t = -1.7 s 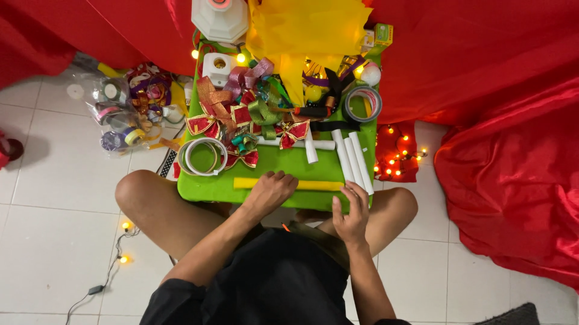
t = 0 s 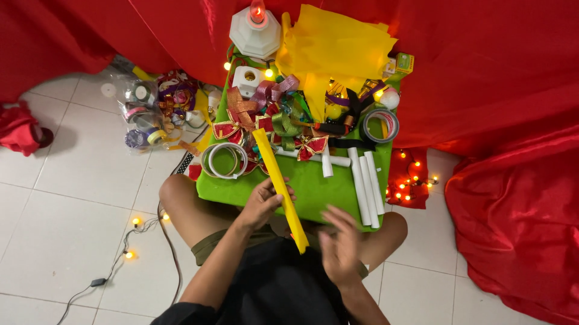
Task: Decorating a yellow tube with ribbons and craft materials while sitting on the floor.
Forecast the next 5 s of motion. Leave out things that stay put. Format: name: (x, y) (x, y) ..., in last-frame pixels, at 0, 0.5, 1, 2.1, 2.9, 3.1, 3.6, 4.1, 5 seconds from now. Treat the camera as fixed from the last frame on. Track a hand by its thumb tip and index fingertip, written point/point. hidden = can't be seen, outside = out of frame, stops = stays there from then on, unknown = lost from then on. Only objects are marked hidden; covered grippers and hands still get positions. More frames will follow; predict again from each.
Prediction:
yellow rolled tube: (280, 190) (279, 182) (279, 182) (279, 182) (305, 189) stops
left hand: (283, 199)/(288, 180) (281, 189)/(285, 172) (282, 189)/(284, 172) (286, 197)/(289, 180) (294, 194)/(298, 192) (293, 193)/(297, 192) (293, 194)/(298, 192) (294, 196)/(298, 193) (293, 209)/(297, 197)

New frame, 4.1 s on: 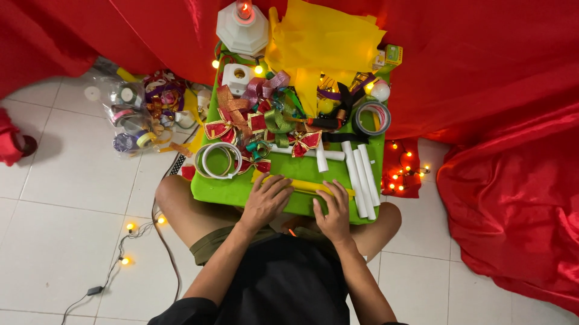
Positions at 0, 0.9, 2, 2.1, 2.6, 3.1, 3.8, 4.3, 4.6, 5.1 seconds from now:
small piece of white tape: hidden hidden hidden hidden hidden (301, 203) (304, 206) (314, 200) (310, 198) (305, 193)
left hand: (289, 191)/(293, 188) (288, 204)/(292, 192) (229, 173)/(229, 171) (230, 174)/(229, 172) (246, 178)/(246, 178) (293, 212)/(299, 203) (294, 215)/(301, 203) (301, 210)/(303, 195) (300, 210)/(304, 197) (296, 211)/(303, 200)
right hand: (314, 199)/(315, 191) (348, 203)/(331, 192) (324, 204)/(322, 199) (324, 204)/(322, 199) (319, 206)/(318, 202) (303, 208)/(304, 203) (308, 209)/(307, 207) (317, 206)/(317, 202) (314, 207)/(312, 200) (310, 206)/(306, 195)

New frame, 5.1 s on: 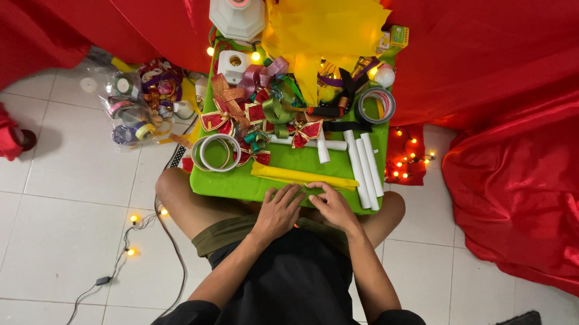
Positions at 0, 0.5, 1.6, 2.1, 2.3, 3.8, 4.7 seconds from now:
right hand: (312, 199)/(308, 187) (312, 199)/(310, 186) (310, 198)/(310, 186) (310, 199)/(311, 186) (311, 199)/(312, 185) (331, 193)/(328, 187) (323, 203)/(319, 186)

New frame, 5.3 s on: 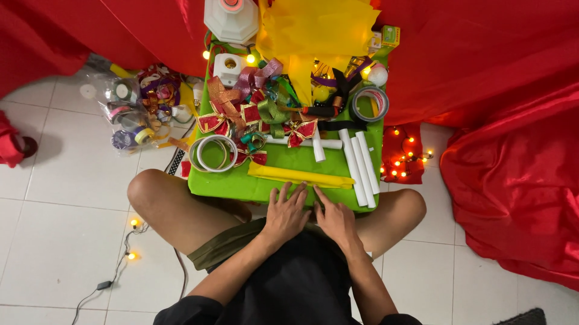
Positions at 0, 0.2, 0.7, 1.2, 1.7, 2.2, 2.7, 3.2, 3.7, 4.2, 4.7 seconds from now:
left hand: (308, 211)/(305, 192) (308, 210)/(305, 191) (306, 209)/(302, 191) (297, 206)/(297, 192) (289, 187)/(291, 189) (296, 180)/(298, 178) (295, 180)/(298, 175) (295, 180)/(298, 175) (300, 179)/(298, 180) stops
right hand: (319, 205)/(318, 189) (318, 205)/(318, 189) (318, 205)/(318, 188) (316, 199)/(314, 185) (310, 190)/(313, 187) (308, 185)/(308, 183) (314, 186)/(310, 184) (310, 183)/(312, 183) stops

